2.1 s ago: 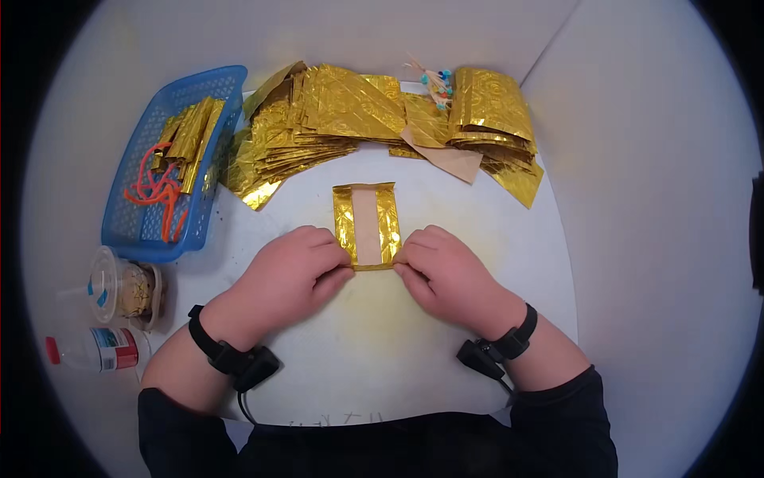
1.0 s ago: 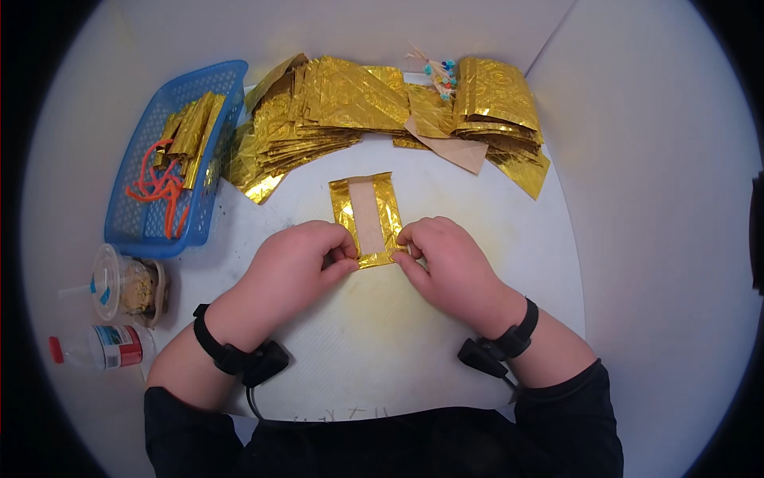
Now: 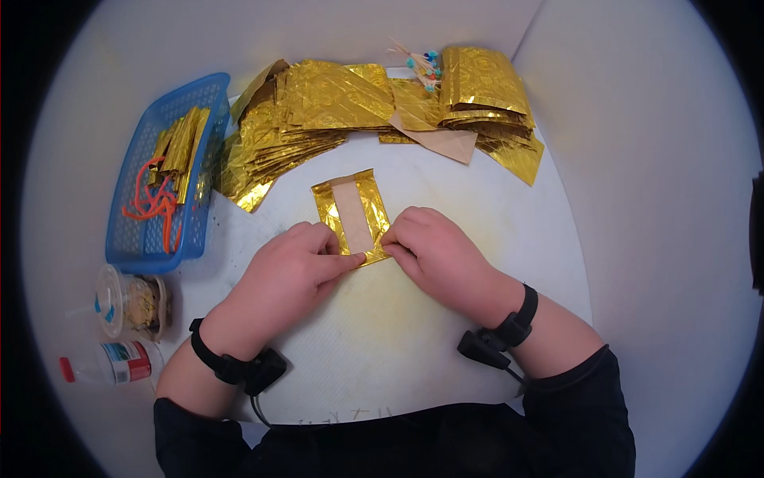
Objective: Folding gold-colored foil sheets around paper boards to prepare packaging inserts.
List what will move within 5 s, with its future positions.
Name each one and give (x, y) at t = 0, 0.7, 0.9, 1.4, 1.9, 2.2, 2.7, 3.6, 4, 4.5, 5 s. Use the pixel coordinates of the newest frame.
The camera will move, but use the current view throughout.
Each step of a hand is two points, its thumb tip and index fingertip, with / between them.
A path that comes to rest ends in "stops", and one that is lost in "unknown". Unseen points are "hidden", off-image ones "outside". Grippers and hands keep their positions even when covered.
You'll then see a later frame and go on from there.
gold foil sheet with brown backing: (352, 219) (352, 218) (354, 218) (351, 217) (351, 217) (350, 221) (352, 218) (352, 218) (355, 220) (361, 228) (366, 237)
left hand: (337, 275)/(363, 259) (341, 309)/(356, 272) (341, 305)/(357, 271) (341, 302)/(355, 272) (322, 295)/(334, 275) (315, 296)/(329, 281) (337, 272)/(322, 264) (333, 264)/(323, 176) (330, 271)/(333, 200) (335, 276)/(347, 221) (336, 278)/(351, 211)
right hand: (389, 250)/(391, 243) (397, 278)/(376, 262) (398, 284)/(388, 273) (398, 280)/(387, 269) (403, 273)/(392, 262) (404, 268)/(395, 262) (395, 258)/(402, 254) (401, 246)/(387, 219) (401, 241)/(379, 190) (407, 244)/(369, 198) (388, 262)/(378, 209)

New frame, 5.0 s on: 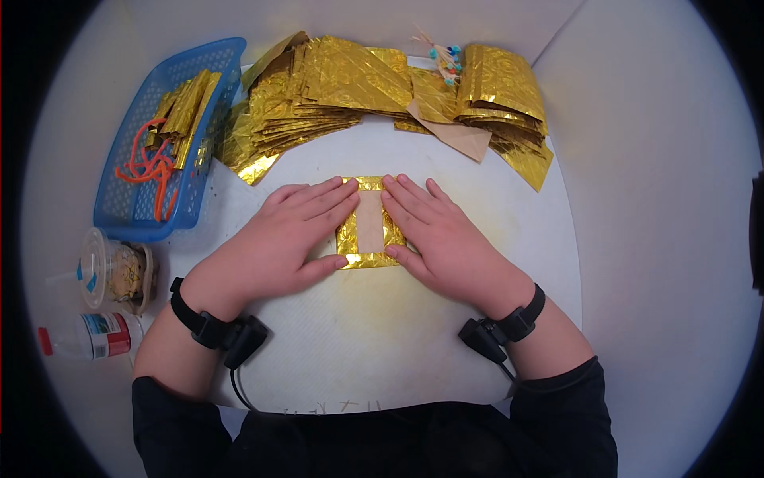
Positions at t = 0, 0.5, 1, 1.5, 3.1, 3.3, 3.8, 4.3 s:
gold foil sheet with brown backing: (370, 222) (371, 227) (363, 212) (365, 198) stops
left hand: (334, 262)/(358, 194) (336, 268)/(357, 204) (333, 258)/(340, 222) (322, 246)/(338, 219) (331, 250)/(341, 224) (326, 239)/(331, 221) (316, 232)/(323, 219) (323, 242)/(332, 229)
right hand: (389, 251)/(385, 195) (395, 244)/(388, 191) (403, 243)/(399, 217) (402, 239)/(400, 220) (406, 239)/(396, 207) (410, 230)/(403, 204) (408, 232)/(389, 216) (401, 235)/(384, 218)

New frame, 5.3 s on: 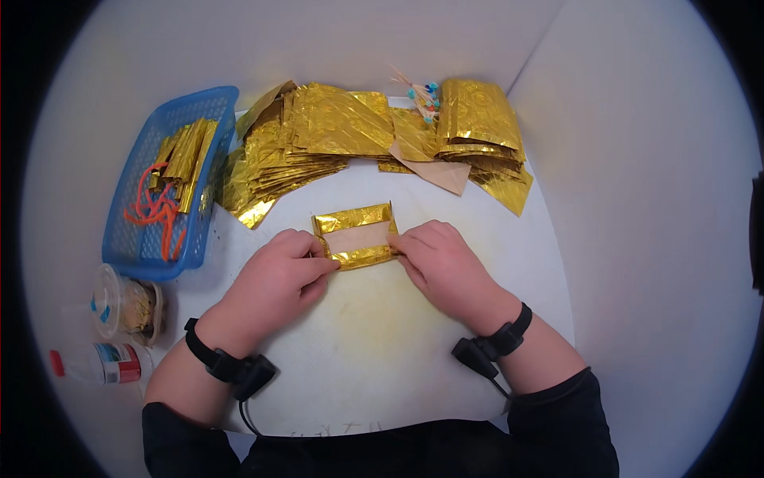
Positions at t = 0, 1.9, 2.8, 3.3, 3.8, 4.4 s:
left hand: (321, 280)/(331, 266) (327, 275)/(326, 265) (324, 260)/(324, 252) (322, 264)/(324, 251) (324, 277)/(341, 262) (344, 305)/(359, 263)
right hand: (403, 263)/(393, 252) (402, 259)/(400, 249) (398, 247)/(400, 242) (398, 246)/(398, 239) (398, 247)/(395, 238) (403, 251)/(408, 245)

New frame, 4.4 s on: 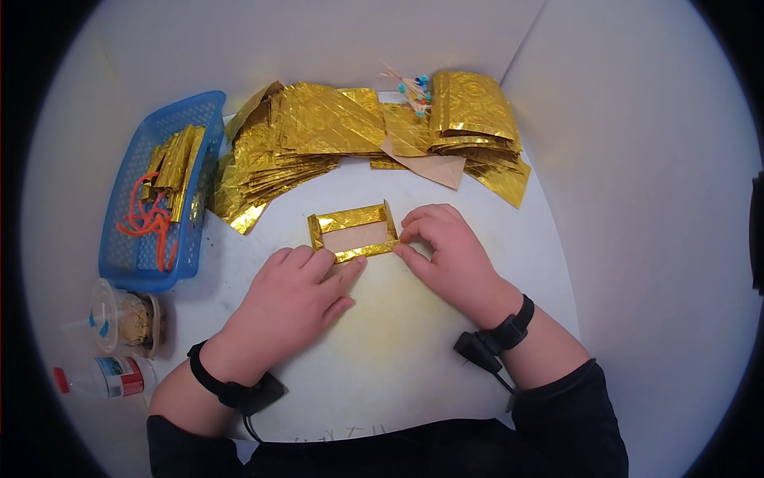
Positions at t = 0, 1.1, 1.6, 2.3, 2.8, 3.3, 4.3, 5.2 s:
left hand: (342, 307)/(355, 264) (347, 306)/(365, 260) (334, 305)/(353, 260) (332, 305)/(352, 260) (333, 306)/(352, 261) (336, 305)/(342, 245) (311, 286)/(329, 260) (319, 256)/(324, 249)
right hand: (400, 249)/(406, 243) (401, 253)/(408, 255) (403, 253)/(409, 254) (401, 255)/(405, 246) (398, 256)/(395, 238) (399, 256)/(389, 228) (399, 249)/(389, 227) (394, 263)/(389, 244)

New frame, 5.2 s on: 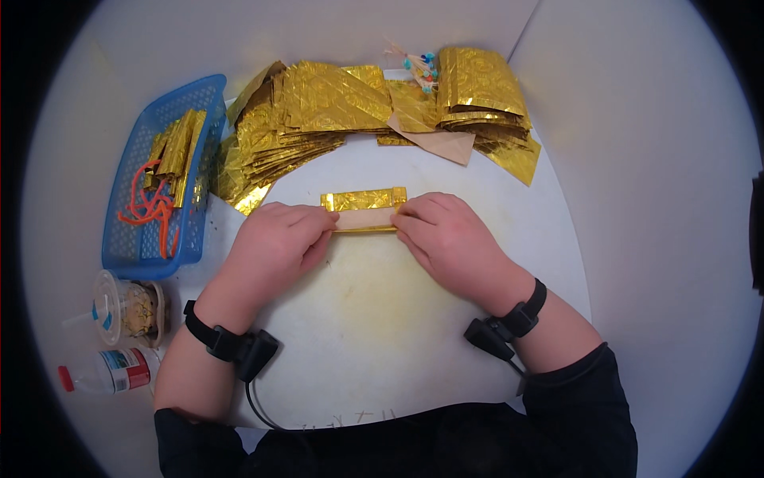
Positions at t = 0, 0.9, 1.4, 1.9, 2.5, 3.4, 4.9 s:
gold foil sheet with brown backing: (364, 212) (368, 225) (369, 222) (369, 235) (361, 264) (356, 281) (369, 232)
left hand: (325, 237)/(330, 229) (330, 234)/(326, 227) (329, 222)/(327, 214) (333, 242)/(328, 232) (357, 262)/(351, 259) (356, 267)/(349, 268) (351, 251)/(342, 252)
right hand: (403, 242)/(397, 223) (406, 223)/(408, 219) (407, 216)/(407, 209) (405, 226)/(406, 217) (375, 261)/(376, 262) (372, 257)/(381, 282) (370, 259)/(374, 283)

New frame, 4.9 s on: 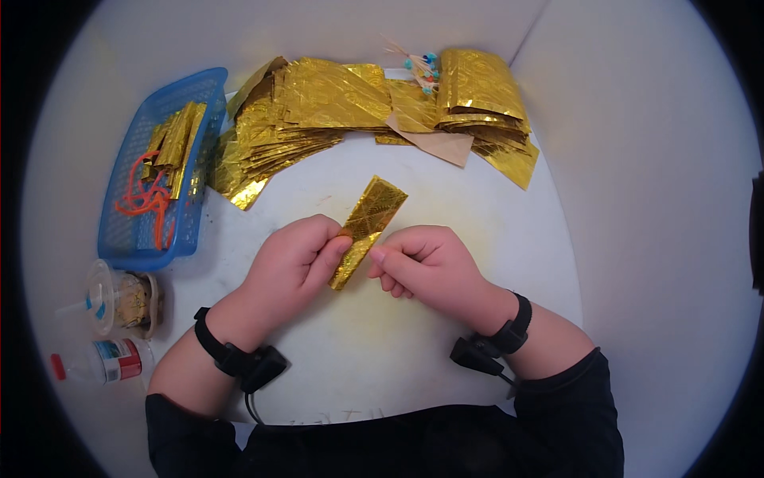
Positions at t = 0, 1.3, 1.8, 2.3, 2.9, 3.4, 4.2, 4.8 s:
gold foil sheet with brown backing: (366, 231) (396, 191) (396, 189) (412, 217) (411, 216) (397, 198) (396, 191) (408, 205)
left hand: (348, 248)/(339, 249) (385, 200)/(373, 214) (383, 197)/(378, 212) (399, 221)/(391, 234) (395, 222)/(386, 232) (385, 210)/(377, 220) (381, 199)/(374, 214) (393, 213)/(384, 224)
right hand: (367, 257)/(370, 282) (381, 234)/(390, 261) (385, 237)/(386, 264) (420, 199)/(416, 222) (444, 177)/(432, 196) (391, 230)/(392, 252) (384, 248)/(388, 255) (396, 228)/(392, 247)

